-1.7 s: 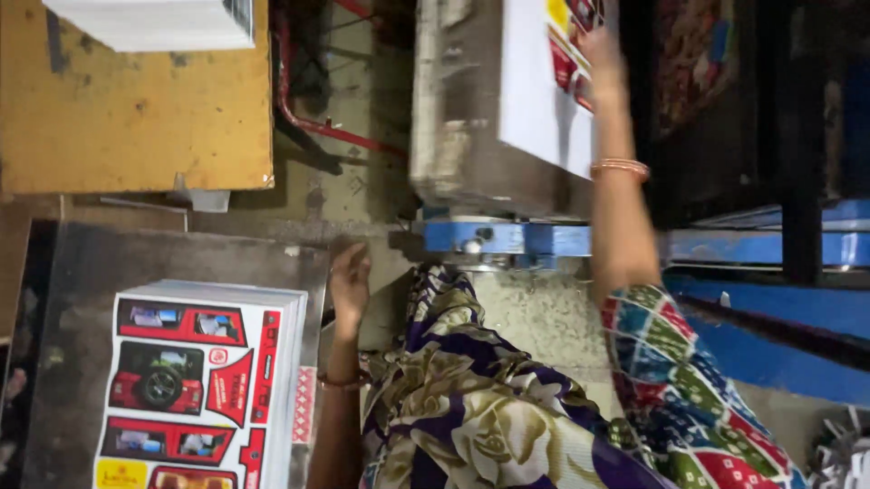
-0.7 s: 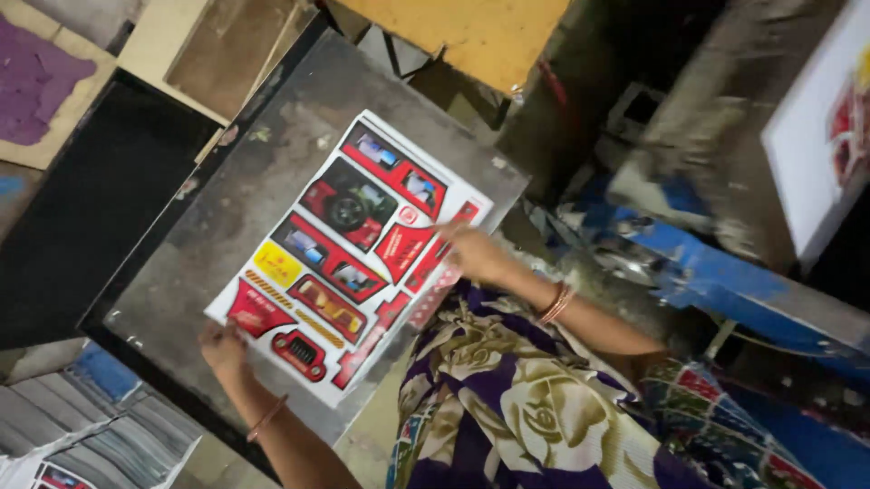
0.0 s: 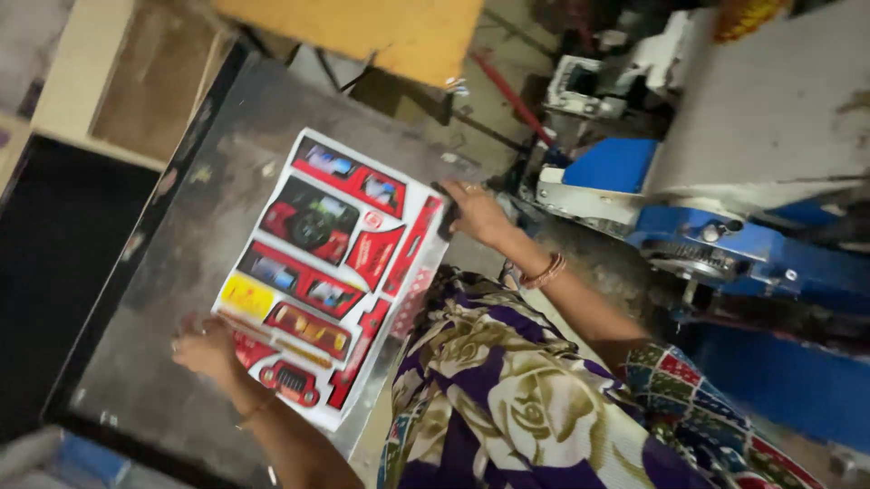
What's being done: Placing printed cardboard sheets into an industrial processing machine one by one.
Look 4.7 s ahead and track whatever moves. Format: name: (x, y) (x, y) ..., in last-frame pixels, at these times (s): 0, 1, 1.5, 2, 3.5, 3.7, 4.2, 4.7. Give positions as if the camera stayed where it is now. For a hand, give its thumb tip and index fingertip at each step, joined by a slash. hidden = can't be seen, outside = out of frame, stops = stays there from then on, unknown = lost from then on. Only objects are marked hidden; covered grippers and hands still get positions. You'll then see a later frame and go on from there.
red car sticker sheet: hidden (718, 24) (315, 264) (331, 286) (306, 292) (306, 292) hidden hidden
red car sticker sheet: hidden hidden (737, 5) hidden (663, 75) (528, 134) (326, 321) (343, 296)
left hand: (209, 315)/(201, 313) (530, 177)/(528, 171) (233, 336)/(219, 333) (213, 348)/(198, 342) (545, 179)/(539, 167) (404, 206)/(400, 212) (226, 396)/(220, 400) (225, 344)/(227, 338)
right hand: (455, 228)/(448, 180) (590, 133)/(631, 93) (426, 256)/(414, 234) (454, 239)/(436, 194) (554, 171)/(586, 128) (514, 213)/(517, 181) (423, 314)/(397, 274) (464, 246)/(454, 202)

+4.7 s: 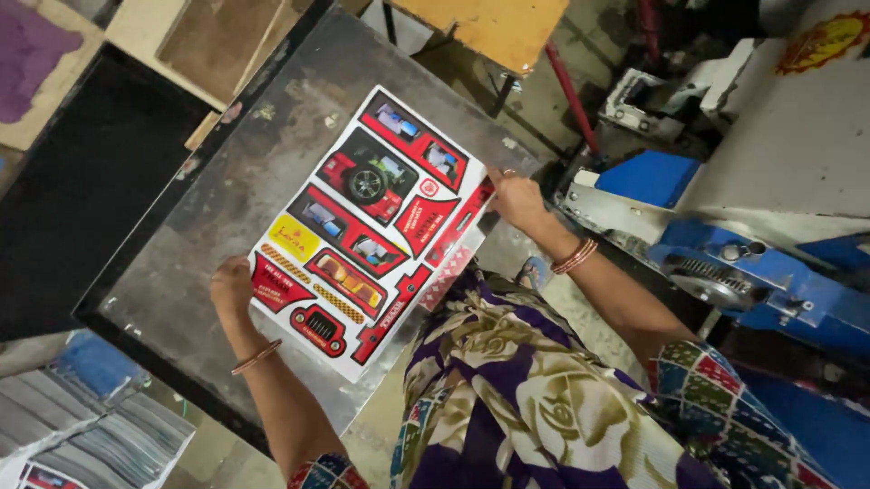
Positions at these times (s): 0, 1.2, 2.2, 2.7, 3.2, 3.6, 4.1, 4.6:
red car sticker sheet: (367, 231) (418, 218) hidden hidden hidden hidden hidden hidden
red car sticker sheet: hidden (831, 46) (375, 252) (377, 253) (377, 253) (377, 253) (377, 253) hidden
red car sticker sheet: hidden hidden hidden hidden hidden outside (431, 184) (354, 273)
left hand: (241, 261)/(243, 257) (590, 176)/(594, 167) (239, 299)/(220, 295) (245, 275)/(235, 274) (489, 197)/(481, 181) (593, 189)/(593, 173) (326, 229)/(304, 224) (231, 327)/(215, 327)
right hand: (491, 208)/(490, 163) (680, 125)/(716, 109) (498, 236)/(490, 178) (513, 223)/(523, 186) outside (756, 108)/(801, 98) (526, 219)/(521, 204) (468, 274)/(454, 216)

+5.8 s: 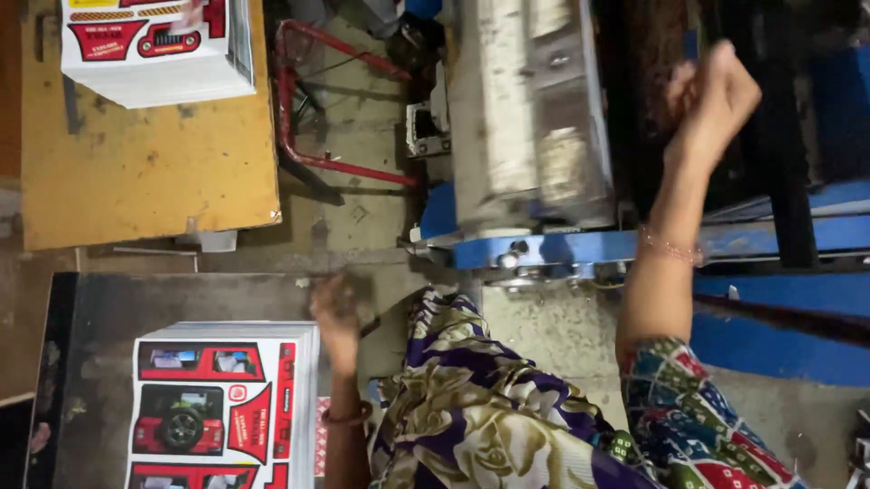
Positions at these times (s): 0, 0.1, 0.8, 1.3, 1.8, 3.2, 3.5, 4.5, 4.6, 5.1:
red car sticker sheet: (363, 104) (363, 104) (129, 441) outside outside outside hidden hidden hidden hidden
red car sticker sheet: hidden hidden (400, 111) hidden hidden (218, 365) outside (218, 488) stops
red car sticker sheet: hidden hidden hidden hidden hidden (307, 269) (307, 269) hidden hidden (582, 41)
left hand: (342, 292)/(335, 277) (368, 279)/(362, 264) outside outside outside (187, 433)/(181, 441) outside (222, 449)/(196, 453) (269, 409)/(244, 406) (391, 274)/(386, 261)
right hand: (701, 53)/(674, 78) (625, 46)/(612, 46) (281, 384)/(266, 365) (317, 398)/(266, 359) (325, 367)/(297, 332) (312, 358)/(304, 342) (299, 452)/(271, 426) (407, 336)/(405, 322) (451, 298)/(449, 295) (561, 77)/(571, 73)

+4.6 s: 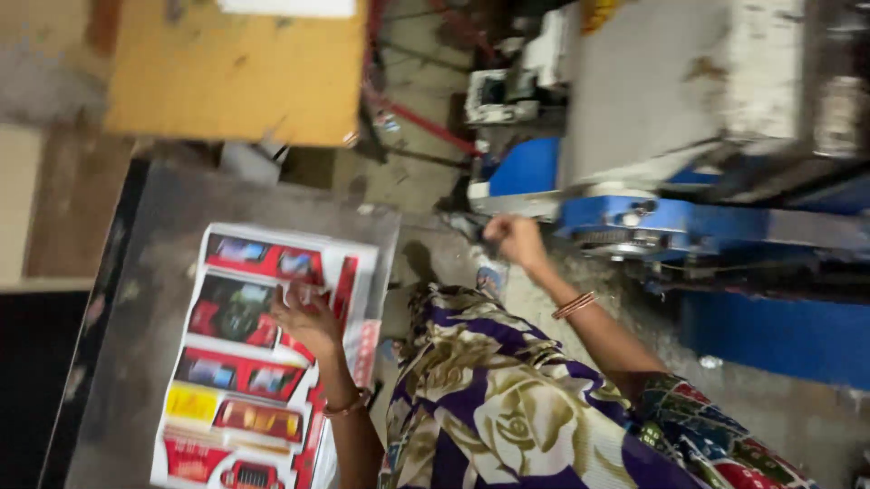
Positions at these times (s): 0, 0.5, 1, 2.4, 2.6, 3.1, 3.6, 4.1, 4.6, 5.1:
red car sticker sheet: hidden outside (349, 178) (268, 351) (268, 351) (268, 351) hidden hidden hidden hidden
red car sticker sheet: hidden hidden (552, 2) hidden hidden outside (279, 295) (293, 367) (292, 357) (292, 357)
left hand: (307, 295)/(287, 286) (443, 191)/(440, 178) (270, 276)/(263, 278) (287, 295)/(264, 292) (366, 252)/(353, 238) (475, 200)/(473, 191) (210, 383)/(200, 390) (203, 453)/(184, 454) (200, 427)/(191, 427) (415, 241)/(404, 224)
right hand: (495, 226)/(494, 224) (641, 28)/(651, 28) (390, 253)/(383, 227) (471, 246)/(466, 233) (626, 147)/(621, 154) (539, 97)/(578, 71) (381, 296)/(372, 279) (405, 300)/(373, 252) (409, 282)/(392, 241) (798, 85)/(792, 93)

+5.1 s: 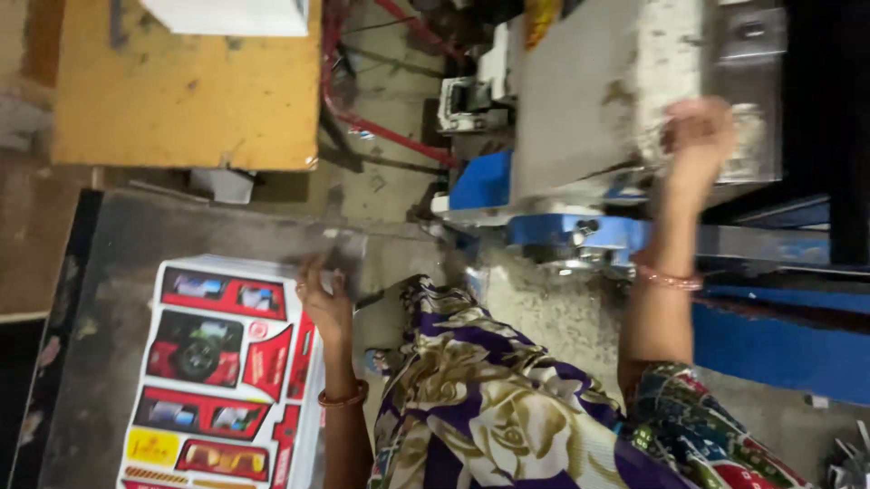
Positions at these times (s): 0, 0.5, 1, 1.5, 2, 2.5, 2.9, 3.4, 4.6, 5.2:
red car sticker sheet: hidden (484, 67) (193, 389) (236, 391) (226, 400) (226, 400) (226, 400) hidden hidden hidden
red car sticker sheet: hidden hidden (481, 64) hidden hidden hidden (578, 32) (219, 363) (198, 425) (198, 425)
left hand: (336, 273)/(323, 257) (404, 233)/(401, 218) (137, 476)/(129, 476) (148, 478)/(141, 475) (162, 429)/(152, 429) (363, 271)/(353, 257) (426, 237)/(424, 222) (162, 443)/(148, 446) (234, 362)/(211, 362) (428, 250)/(422, 236)
right hand: (681, 109)/(678, 116) (425, 176)/(448, 137) (303, 352)/(290, 335) (344, 315)/(319, 274) (372, 303)/(355, 273) (812, 78)/(767, 102) (504, 122)/(538, 97) (324, 335)/(311, 318) (428, 278)/(419, 261) (642, 62)/(641, 66)

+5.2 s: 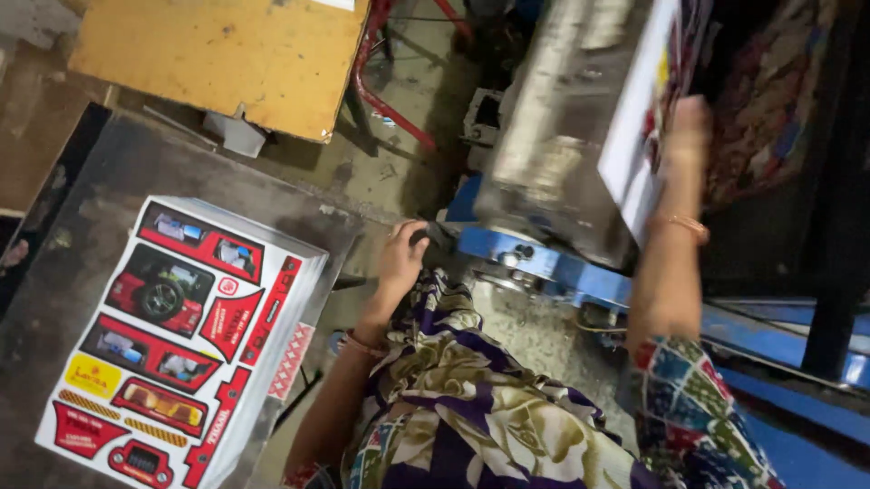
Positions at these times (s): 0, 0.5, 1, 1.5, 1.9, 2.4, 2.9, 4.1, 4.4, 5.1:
red car sticker sheet: (669, 82) (368, 182) (200, 366) (221, 353) (201, 356) (201, 356) (201, 356) hidden hidden hidden
red car sticker sheet: hidden (524, 42) (524, 42) hidden hidden hidden (421, 184) (221, 366) (199, 375) (199, 375)
red car sticker sheet: hidden hidden hidden hidden hidden hidden (533, 73) hidden hidden (661, 100)
left hand: (425, 238)/(422, 223) (280, 243)/(282, 246) (121, 445)/(110, 452) (107, 412)/(112, 407) (217, 327)/(195, 320) (405, 248)/(399, 233) (346, 243)/(344, 242) (99, 419)/(99, 422) (218, 338)/(196, 332) (450, 256)/(452, 239)
right hand: (677, 106)/(675, 109) (352, 285)/(347, 244) (301, 350)/(273, 314) (343, 285)/(329, 245) (446, 277)/(441, 261) (806, 124)/(784, 123) (370, 286)/(371, 243) (337, 318)/(322, 279) (435, 295)/(431, 281) (548, 162)/(592, 144)

